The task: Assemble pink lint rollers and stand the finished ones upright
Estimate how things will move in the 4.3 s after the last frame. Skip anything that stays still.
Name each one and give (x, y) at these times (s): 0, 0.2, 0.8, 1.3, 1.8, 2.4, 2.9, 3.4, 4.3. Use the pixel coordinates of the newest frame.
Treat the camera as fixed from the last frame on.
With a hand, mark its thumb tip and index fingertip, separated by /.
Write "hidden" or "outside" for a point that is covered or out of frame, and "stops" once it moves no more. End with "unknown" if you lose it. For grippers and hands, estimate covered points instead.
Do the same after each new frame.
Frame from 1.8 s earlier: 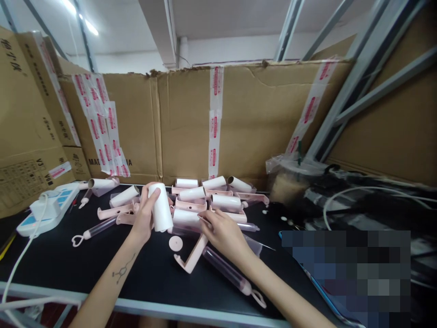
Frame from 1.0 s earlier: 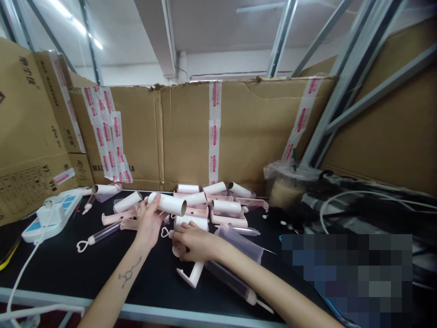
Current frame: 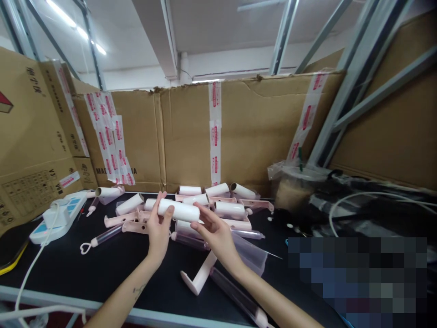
white lint roll: (178, 210) (187, 210) (205, 192) (205, 198) (198, 210) (196, 213) (205, 206) (191, 219) (196, 227)
pink roller frame with handle: (205, 271) (205, 271) (209, 266) (198, 227) (191, 231) (193, 231) (196, 234) (191, 235) (196, 242)
left hand: (171, 205)/(164, 193) (177, 205)/(170, 188) (198, 295)/(186, 276) (182, 217)/(181, 204) (178, 219)/(177, 210) (177, 223)/(179, 204) (182, 228)/(183, 209) (184, 223)/(181, 211) (185, 218)/(190, 217)
right hand: (194, 221)/(195, 203) (197, 217)/(195, 204) (218, 201)/(211, 197) (217, 200)/(211, 195) (212, 201)/(207, 203) (209, 204)/(211, 215) (218, 199)/(211, 203) (203, 211)/(205, 215) (204, 214)/(197, 207)

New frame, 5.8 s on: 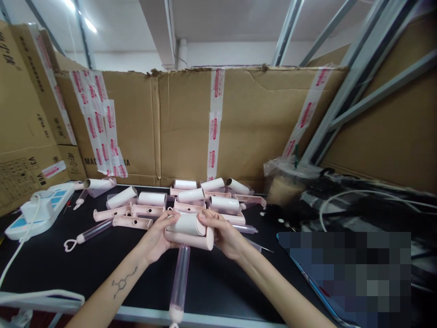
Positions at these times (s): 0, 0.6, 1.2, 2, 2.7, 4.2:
white lint roll: (186, 224) (186, 223) (182, 214) (177, 243) (175, 249) (252, 212)
pink roller frame with handle: (187, 240) (186, 239) (185, 230) (185, 254) (183, 261) (271, 224)
translucent roller cover: (255, 247) (255, 247) (255, 247) (255, 247) (255, 247) (242, 253)
left hand: (179, 214)/(176, 216) (178, 215)/(175, 217) (178, 212)/(175, 206) (185, 221)/(188, 234) (185, 225)/(184, 238) (218, 246)/(215, 226)
right hand: (198, 216)/(214, 223) (198, 213)/(214, 221) (202, 205)/(203, 220) (188, 231)/(202, 230) (184, 237)/(204, 233) (253, 182)/(238, 184)

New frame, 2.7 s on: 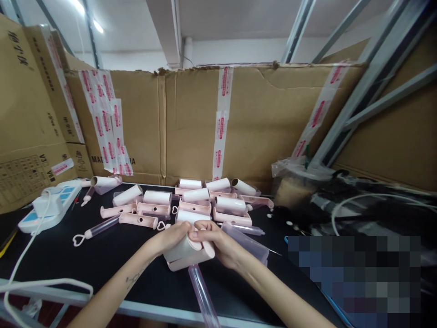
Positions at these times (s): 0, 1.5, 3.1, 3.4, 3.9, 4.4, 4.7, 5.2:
white lint roll: (182, 248) (268, 215) (238, 280) (239, 287) (218, 286) (103, 242) (114, 229) (111, 236)
pink roller frame with handle: (190, 261) (286, 228) (238, 263) (238, 270) (218, 269) (102, 233) (114, 220) (114, 225)
translucent roller cover: (251, 246) (251, 255) (239, 285) (237, 289) (218, 291) (103, 249) (114, 234) (112, 241)
clear handle with heart loop: hidden hidden (184, 240) (184, 240) (184, 240) (184, 240) (182, 238) (207, 212)
left hand: (192, 224)/(191, 237) (225, 247)/(222, 226) (222, 286)/(215, 250) (217, 287)/(211, 244) (201, 284)/(199, 249) (88, 249)/(93, 229) (103, 231)/(99, 211) (165, 223)/(170, 217)
right hand: (191, 236)/(211, 233) (264, 182)/(247, 184) (255, 312)/(241, 251) (237, 246)/(233, 246) (227, 250)/(215, 228) (216, 232)/(209, 224) (186, 236)/(184, 228) (210, 218)/(210, 211)

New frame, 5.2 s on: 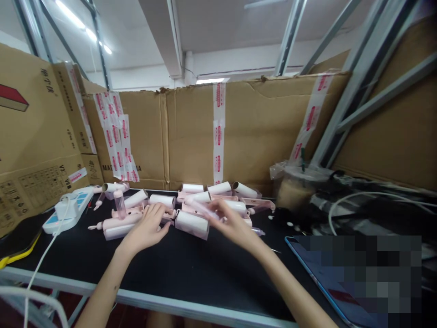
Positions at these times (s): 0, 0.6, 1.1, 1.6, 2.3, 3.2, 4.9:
clear handle with heart loop: (202, 210) (225, 199) (203, 221) (190, 230) (193, 232) hidden (166, 258)
pink roller frame: (150, 225) (156, 227) (179, 225) (176, 226) (177, 225) (189, 226) (191, 256)
white lint roll: (192, 224) (192, 224) (192, 224) (192, 224) (192, 224) (192, 224) (210, 225)
translucent roller cover: (192, 231) (192, 231) (192, 231) (192, 231) (192, 231) hidden (210, 232)
left hand: (168, 222)/(173, 217) (156, 224)/(161, 228) (182, 206)/(185, 199) (178, 210)/(183, 212) (179, 214)/(185, 218) (160, 197)/(163, 189) (187, 253)/(179, 240)
right hand: (207, 217)/(207, 211) (229, 202)/(229, 198) (203, 223)/(197, 211) (197, 239)/(188, 229) (202, 239)/(187, 231) (204, 218)/(201, 221) (216, 235)/(214, 220)

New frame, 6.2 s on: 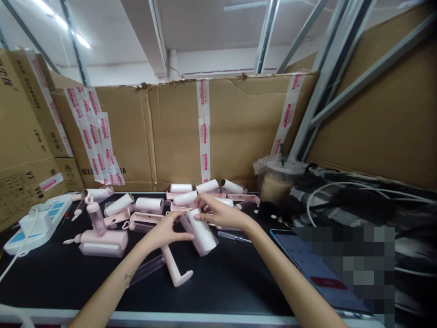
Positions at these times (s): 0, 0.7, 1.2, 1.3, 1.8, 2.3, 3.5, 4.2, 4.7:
clear handle with heart loop: (146, 270) (146, 270) (146, 270) (146, 270) (146, 270) (146, 270) (146, 270) (160, 256) (163, 259)
pink roller frame: (171, 263) (171, 263) (171, 263) (171, 263) (171, 263) (171, 263) (171, 263) (175, 229) (176, 231)
white lint roll: (202, 230) (169, 207) (175, 214) (174, 214) (161, 206) (168, 206) (186, 198) (181, 209) (180, 215)
round pink end cap: hidden (196, 241) (188, 205) (185, 205) (161, 189) (150, 206) (167, 195) (166, 203) (163, 212)
round pink end cap: hidden (212, 249) (212, 249) (212, 249) (212, 249) (204, 198) (204, 202) (199, 217) (199, 220)
left hand: (191, 234)/(187, 214) (175, 214)/(171, 197) (181, 223)/(180, 204) (181, 222)/(179, 205) (167, 204)/(155, 186) (165, 200)/(163, 197) (170, 216)/(158, 207) (164, 211)/(168, 203) (164, 212)/(168, 204)
right hand: (197, 217)/(197, 209) (200, 236)/(193, 231) (193, 210)/(187, 197) (190, 212)/(183, 201) (210, 233)/(205, 230) (202, 201)/(197, 198) (195, 202)/(191, 193) (193, 204)/(187, 213) (189, 209)/(187, 219)

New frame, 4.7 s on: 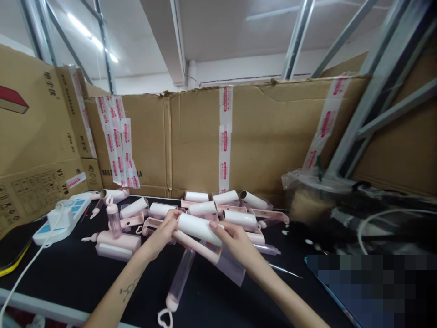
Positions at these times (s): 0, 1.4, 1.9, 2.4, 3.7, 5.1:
clear handle with heart loop: (181, 277) (192, 288) (214, 301) (212, 299) (214, 277) (223, 235)
pink roller frame: (195, 246) (198, 249) (210, 253) (199, 258) (196, 246) (216, 255)
white lint roll: (200, 229) (193, 232) (200, 233) (189, 240) (189, 232) (214, 267)
translucent roller cover: (230, 266) (230, 266) (230, 266) (230, 266) hidden (221, 273)
round pink end cap: (221, 237) (211, 235) (221, 227) (211, 236) (209, 224) hidden
left hand: (180, 222)/(184, 214) (187, 224)/(189, 221) (193, 226)/(195, 225) (193, 237)/(198, 240) (195, 230)/(197, 229) (213, 278)/(212, 244)
right hand: (209, 222)/(205, 233) (210, 227)/(211, 237) (217, 218)/(212, 227) (208, 227)/(214, 240) (203, 242)/(208, 209) (218, 261)/(218, 249)

